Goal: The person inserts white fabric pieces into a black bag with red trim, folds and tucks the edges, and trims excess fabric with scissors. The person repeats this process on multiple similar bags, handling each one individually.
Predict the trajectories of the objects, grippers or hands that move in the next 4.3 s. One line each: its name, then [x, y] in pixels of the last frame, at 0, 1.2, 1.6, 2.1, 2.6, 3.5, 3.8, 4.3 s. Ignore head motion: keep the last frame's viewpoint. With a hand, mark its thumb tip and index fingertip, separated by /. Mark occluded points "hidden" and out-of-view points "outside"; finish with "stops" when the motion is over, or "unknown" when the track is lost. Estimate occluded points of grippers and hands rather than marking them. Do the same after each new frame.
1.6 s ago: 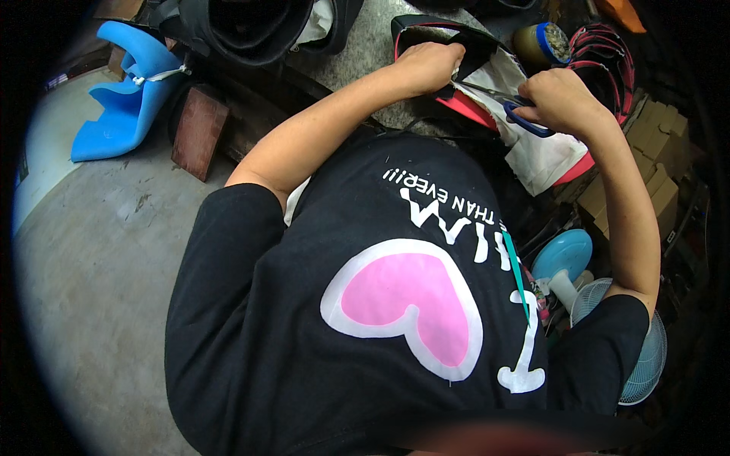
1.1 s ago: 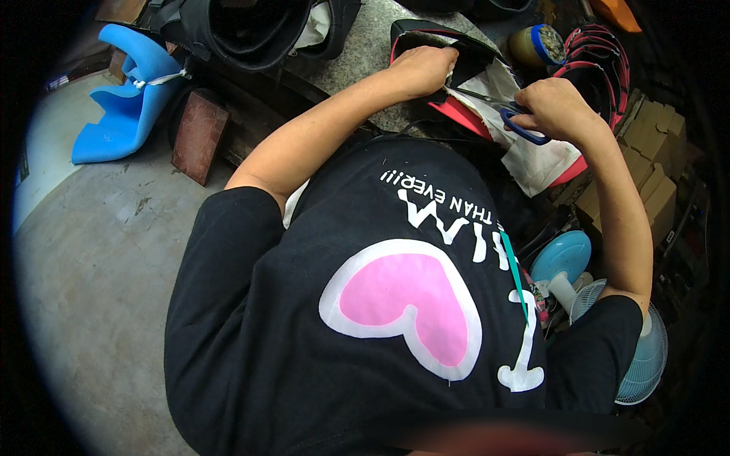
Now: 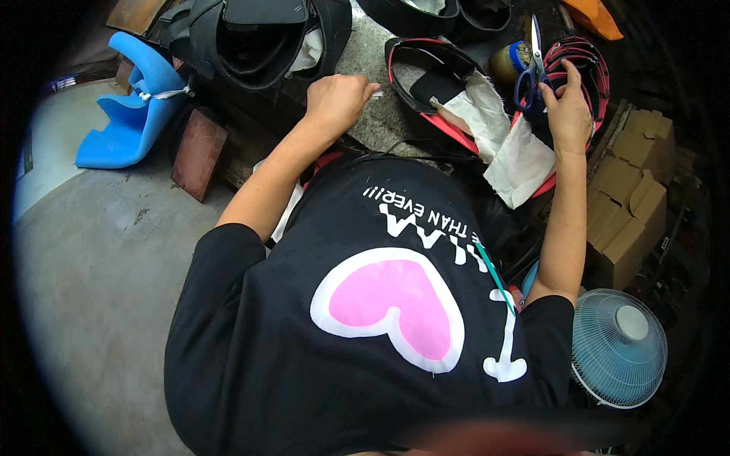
black bag piece with red trim and white lining: [452, 98] [435, 84] [437, 84] [438, 72] [438, 76] stops
left hand: [368, 88]/[361, 83] [368, 113]/[370, 109] [414, 115]/[423, 87] [425, 110]/[423, 90] [421, 100]/[428, 78] [431, 109]/[434, 101] [428, 111]/[431, 103] [419, 96]/[431, 83]
right hand: [544, 83]/[565, 62] [444, 109]/[437, 86] [446, 101]/[441, 81] [434, 112]/[443, 87] [443, 112]/[445, 95] [457, 95]/[460, 80] [439, 116]/[445, 88] [443, 116]/[445, 94]

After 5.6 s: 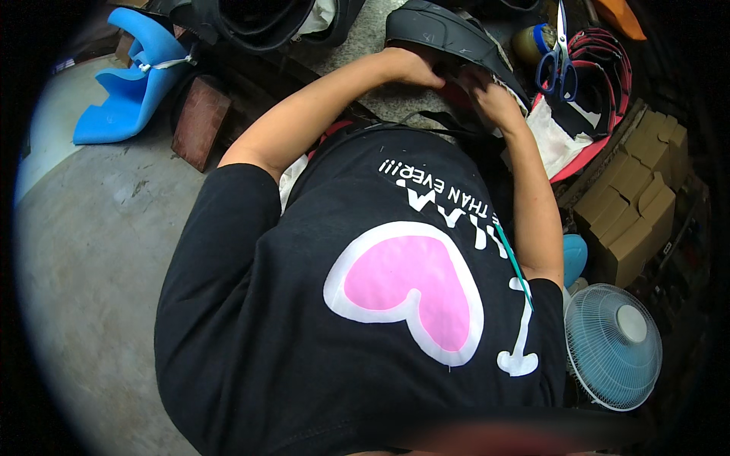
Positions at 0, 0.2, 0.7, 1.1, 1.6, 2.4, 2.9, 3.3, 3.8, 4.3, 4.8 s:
black bag piece with red trim and white lining: [459, 52] [458, 53] [455, 54] [453, 54] [454, 55] [453, 53] [461, 59] [457, 60] [463, 64] [451, 65] [455, 61]
left hand: [444, 77]/[452, 68] [440, 80]/[453, 73] [432, 86]/[444, 76] [441, 73]/[449, 64] [453, 63]/[453, 54] [448, 71]/[454, 58] [425, 93]/[439, 87] [427, 101]/[450, 90] [425, 77]/[443, 74] [401, 83]/[420, 80] [442, 68]/[459, 47]
right hand: [466, 82]/[464, 72] [464, 85]/[460, 74] [455, 102]/[445, 85] [455, 107]/[443, 88] [460, 110]/[453, 93] [458, 110]/[447, 97] [478, 74]/[466, 64] [478, 107]/[471, 91] [484, 55]/[516, 18] [478, 39]/[497, 22] [486, 103]/[505, 54]

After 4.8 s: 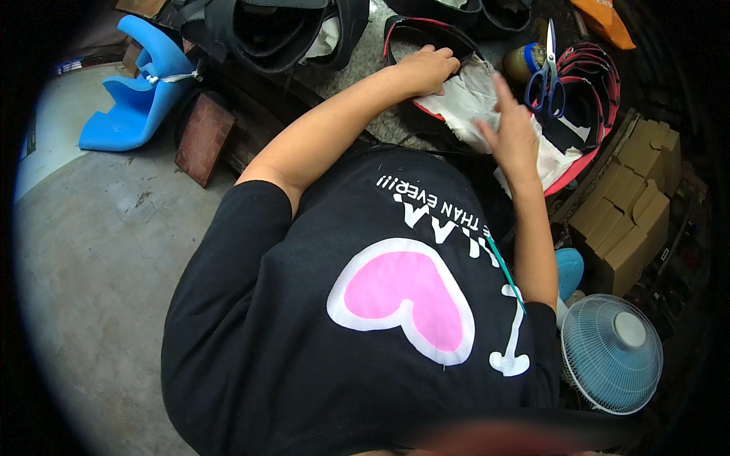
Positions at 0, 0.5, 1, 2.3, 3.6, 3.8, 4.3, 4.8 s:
blue-handled scissors: [547, 75] [547, 75] [543, 70] [414, 51] [412, 60] [413, 59] [435, 60] [502, 13]
glue jar with blue lid: [522, 63] [522, 63] [522, 63] [531, 61] [511, 46] [512, 47] [505, 48] [505, 48]
left hand: [438, 91]/[454, 69] [441, 98]/[450, 59] [464, 96]/[457, 69] [422, 42]/[428, 37] [416, 54]/[423, 45] [416, 56]/[424, 46] [445, 56]/[449, 48] [500, 9]/[494, 5]
right hand: [479, 123]/[496, 75] [478, 152]/[474, 130] [534, 94]/[557, 67] [526, 70]/[546, 45] [520, 33]/[530, 14] [524, 37]/[526, 15] [543, 62]/[529, 49] [509, 42]/[536, 11]

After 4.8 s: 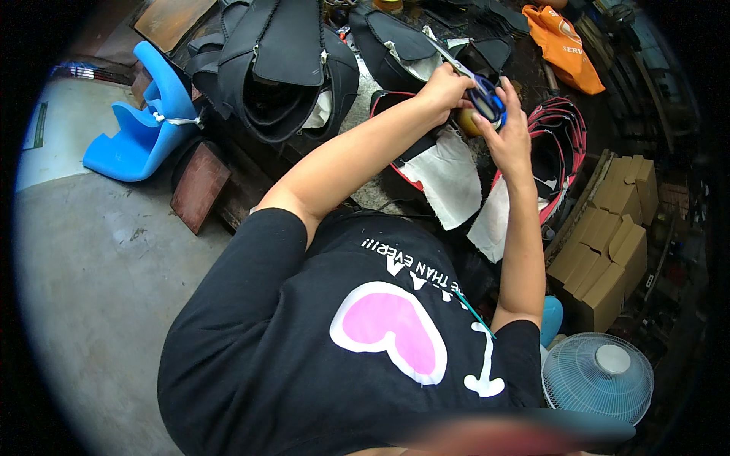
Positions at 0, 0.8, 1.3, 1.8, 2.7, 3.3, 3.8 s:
black bag piece with red trim and white lining: [430, 155] [432, 156] [414, 158] [414, 151] stops
left hand: [475, 80]/[471, 76] [426, 144]/[433, 138] [399, 172]/[391, 158] [397, 162]/[394, 155] [393, 154]/[389, 146] [391, 153]/[391, 145] [394, 158]/[392, 151]
right hand: [481, 113]/[506, 80] [472, 106]/[468, 89] [419, 185]/[416, 166] [421, 176]/[418, 155] [399, 189]/[395, 178] [391, 192]/[388, 176] [402, 185]/[403, 181]

